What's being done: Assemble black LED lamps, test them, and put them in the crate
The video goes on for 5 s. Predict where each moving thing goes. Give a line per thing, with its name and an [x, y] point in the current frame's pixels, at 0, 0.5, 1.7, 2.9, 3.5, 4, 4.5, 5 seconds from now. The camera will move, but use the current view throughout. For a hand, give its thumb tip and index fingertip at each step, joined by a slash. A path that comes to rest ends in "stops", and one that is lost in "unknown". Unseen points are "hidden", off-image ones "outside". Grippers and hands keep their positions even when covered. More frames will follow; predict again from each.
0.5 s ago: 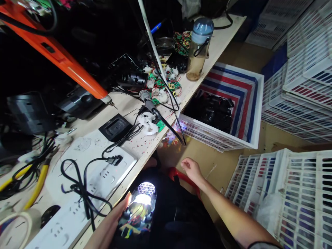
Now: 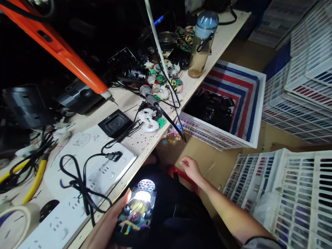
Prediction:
lit black LED lamp body with cord: [136, 212] [137, 215] outside outside outside outside outside outside
left hand: [130, 186]/[139, 188] [141, 196]/[141, 205] unknown
right hand: [178, 161]/[179, 160] [178, 161]/[178, 159] outside outside outside outside outside outside

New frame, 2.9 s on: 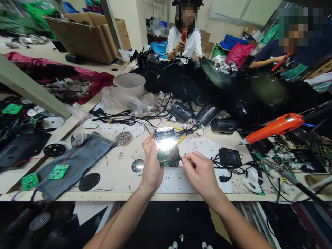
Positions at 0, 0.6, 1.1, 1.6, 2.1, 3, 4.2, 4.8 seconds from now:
lit black LED lamp body with cord: [167, 147] [165, 148] [164, 147] [166, 149] [172, 149] [170, 149] [175, 144] [175, 147]
left hand: [152, 138]/[153, 133] [152, 141]/[151, 137] [151, 139]/[156, 140] [155, 141]/[161, 140] [161, 142]/[168, 143] [159, 140]/[170, 140] [164, 137]/[165, 136] [165, 139]/[165, 139]
right hand: [186, 158]/[183, 166] [181, 159]/[175, 161] [182, 166]/[171, 159] [182, 168]/[175, 157] [183, 168]/[178, 160] [210, 119]/[215, 112] [190, 160]/[183, 158] [189, 167]/[180, 161]

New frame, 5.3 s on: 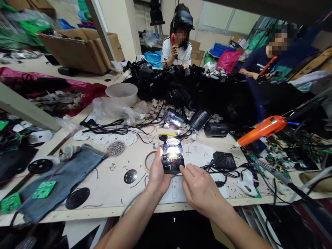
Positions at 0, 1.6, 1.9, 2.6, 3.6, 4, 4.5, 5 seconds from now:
lit black LED lamp body with cord: [172, 156] [170, 165] [174, 173] [170, 168] [180, 172] stops
crumpled white wiping cloth: [247, 183] [247, 183] [247, 183] [247, 183] [207, 139] [186, 150] [185, 149] [184, 153]
left hand: [161, 148]/[171, 149] [163, 157]/[167, 155] [165, 162]/[171, 161] [162, 161]/[168, 155] [173, 161]/[180, 159] [171, 159]/[177, 158] stops
right hand: [186, 176]/[179, 172] [206, 120]/[205, 114] [186, 133]/[182, 136] [227, 134]/[224, 135] [211, 143]/[215, 150] [190, 145]/[197, 152] [189, 152]/[189, 152] [186, 155]/[188, 158]

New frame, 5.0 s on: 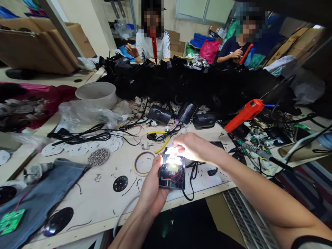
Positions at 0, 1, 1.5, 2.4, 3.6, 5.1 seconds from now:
lit black LED lamp body with cord: [172, 171] [169, 170] [169, 169] [161, 167] [164, 163] [158, 154]
black plastic lamp cover: [187, 113] [187, 113] [187, 113] [175, 106] [166, 152] [184, 140]
crumpled white wiping cloth: [174, 149] [170, 144] [170, 146] [131, 138] stops
left hand: [164, 158]/[167, 156] [161, 157]/[164, 154] [159, 156]/[163, 154] [153, 158]/[157, 157] [157, 152]/[166, 151] [147, 150]/[150, 148]
right hand: [177, 151]/[179, 154] [178, 146]/[168, 140] [173, 147]/[171, 153] [169, 113]/[171, 98] [173, 172]/[166, 140] [185, 169]/[174, 165]

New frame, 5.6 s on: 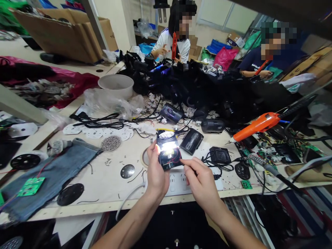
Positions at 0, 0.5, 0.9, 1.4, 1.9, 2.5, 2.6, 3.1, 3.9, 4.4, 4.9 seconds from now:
lit black LED lamp body with cord: [169, 150] [168, 150] [170, 151] [170, 152] [169, 151] [172, 152] [172, 152] [175, 152] [177, 153] [176, 153] [179, 153]
left hand: [160, 146]/[158, 142] [160, 144]/[161, 143] [161, 146]/[164, 145] [161, 146]/[164, 145] [160, 146]/[164, 145] [162, 146]/[165, 145] [162, 147]/[166, 145] [166, 147]/[172, 147] [170, 147]/[174, 147] [169, 147]/[175, 147] [171, 147]/[178, 146]
right hand: [187, 165]/[178, 164] [186, 170]/[175, 165] [182, 172]/[175, 167] [197, 148]/[191, 146] [178, 173]/[181, 158] [184, 169]/[178, 168] [183, 170]/[178, 169] [180, 174]/[179, 170] [194, 159]/[190, 170] [195, 153]/[193, 157] [191, 163]/[188, 166]

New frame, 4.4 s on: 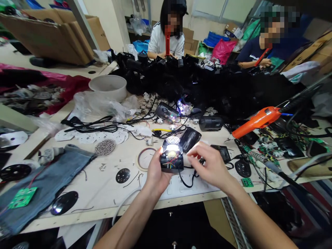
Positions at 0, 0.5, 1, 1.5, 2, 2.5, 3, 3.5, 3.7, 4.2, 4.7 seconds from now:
black plastic lamp cover: [190, 140] [190, 140] [190, 140] [190, 140] [190, 140] [190, 140] [190, 140] [190, 138] [200, 126] [182, 152] [182, 153]
left hand: [164, 149]/[170, 149] [166, 149]/[173, 148] [168, 149]/[174, 150] [167, 148]/[174, 149] [168, 149]/[174, 149] [169, 149]/[175, 150] [169, 149]/[174, 149] [170, 150]/[174, 148] [170, 150]/[175, 149] [170, 149]/[175, 148] [170, 148]/[177, 148]
right hand: [191, 155]/[188, 159] [187, 166]/[183, 169] [186, 174]/[185, 180] [186, 172]/[182, 172] [187, 170]/[182, 172] [189, 169]/[183, 172] [198, 146]/[194, 132] [190, 150]/[188, 131] [198, 142]/[204, 117] [188, 174]/[182, 142] [188, 175]/[181, 143]

